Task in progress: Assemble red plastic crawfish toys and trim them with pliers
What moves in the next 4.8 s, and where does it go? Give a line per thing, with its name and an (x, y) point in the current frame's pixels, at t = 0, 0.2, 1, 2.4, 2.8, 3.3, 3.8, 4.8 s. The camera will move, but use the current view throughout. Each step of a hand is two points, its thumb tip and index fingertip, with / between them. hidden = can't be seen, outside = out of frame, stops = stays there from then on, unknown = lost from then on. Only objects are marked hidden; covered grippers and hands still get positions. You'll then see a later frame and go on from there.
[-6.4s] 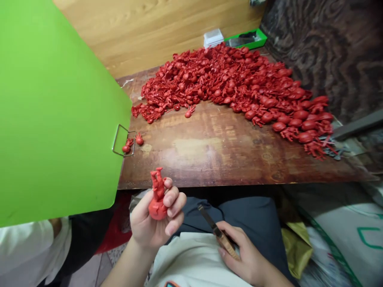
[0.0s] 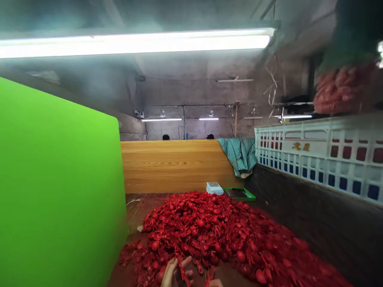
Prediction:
hollow red toy half: hidden (188, 271) (205, 275) (215, 282) (215, 286) outside (217, 282) outside
domed red toy half: hidden hidden (222, 275) (218, 281) (217, 285) outside (219, 282) (218, 286)

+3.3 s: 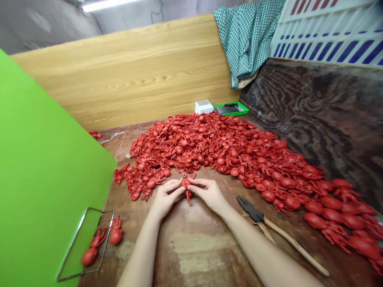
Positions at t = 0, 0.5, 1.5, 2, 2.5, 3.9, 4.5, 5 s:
hollow red toy half: (186, 189) (187, 184) (186, 188) (188, 187) (190, 188) (188, 180) (190, 186) (189, 190)
domed red toy half: (188, 188) (188, 184) (187, 187) (189, 186) (191, 186) (190, 180) (191, 186) (190, 190)
left hand: (186, 188)/(187, 183) (186, 189)/(183, 176) (187, 187)/(190, 180) (187, 186)/(189, 177) (193, 192)/(192, 178) (182, 181)/(178, 176) (189, 187)/(190, 184) (196, 190)/(196, 178)
right hand: (187, 187)/(185, 181) (183, 190)/(184, 174) (183, 193)/(179, 182) (187, 187)/(181, 180) (189, 186)/(182, 183) (196, 179)/(193, 175) (186, 188)/(184, 181) (185, 191)/(183, 192)

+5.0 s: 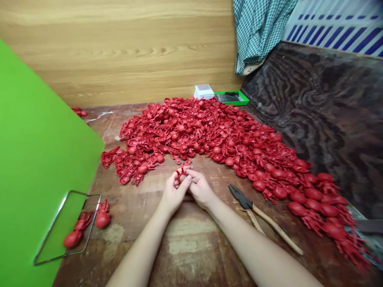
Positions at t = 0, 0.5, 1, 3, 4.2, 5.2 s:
hollow red toy half: hidden hidden hidden (185, 175) (185, 175) outside
left hand: (190, 176)/(189, 165) (189, 174)/(192, 170) (200, 186)/(191, 167) outside (129, 229)/(127, 220) outside
right hand: (178, 177)/(175, 178) (178, 177)/(177, 178) (190, 163)/(181, 174) unknown

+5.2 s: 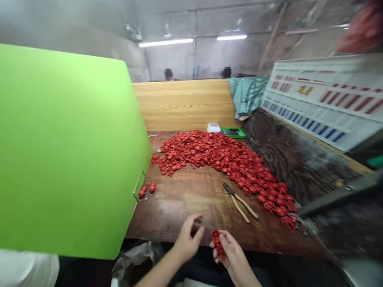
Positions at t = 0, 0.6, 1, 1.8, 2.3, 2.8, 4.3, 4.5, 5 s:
hollow red toy half: (218, 242) (180, 226) (174, 238) (180, 207) (179, 203) (191, 220) (180, 206) (181, 208) (181, 210)
domed red toy half: hidden hidden hidden (196, 178) (182, 200) (195, 217) (183, 205) stops
left hand: (202, 222)/(202, 214) (188, 215)/(189, 221) (175, 225)/(180, 225) (181, 195)/(185, 201) (185, 204)/(178, 194) (198, 215)/(199, 218) (186, 203)/(184, 208) (185, 204)/(183, 212) (184, 205)/(183, 213)
right hand: (219, 235)/(214, 236) (204, 200)/(206, 210) (180, 162)/(181, 160) (194, 180)/(195, 179) (209, 210)/(208, 211) (200, 215)/(197, 210) (207, 171)/(206, 165) (199, 172)/(202, 168) (180, 174)/(185, 167)

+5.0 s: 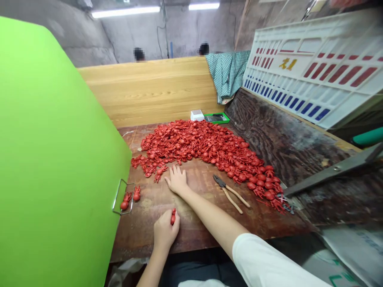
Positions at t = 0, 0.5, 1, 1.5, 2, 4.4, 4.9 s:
hollow red toy half: (172, 217) (173, 213) (172, 207) (173, 207) (174, 207) hidden hidden
domed red toy half: (174, 217) (174, 213) (173, 208) (176, 209) (179, 209) hidden hidden
left hand: (175, 214)/(175, 222) (177, 211)/(175, 217) (178, 206)/(174, 208) unknown
right hand: (166, 177)/(170, 167) (216, 217)/(216, 202) (262, 222)/(259, 210) (256, 205)/(254, 195) (251, 193)/(246, 187) unknown

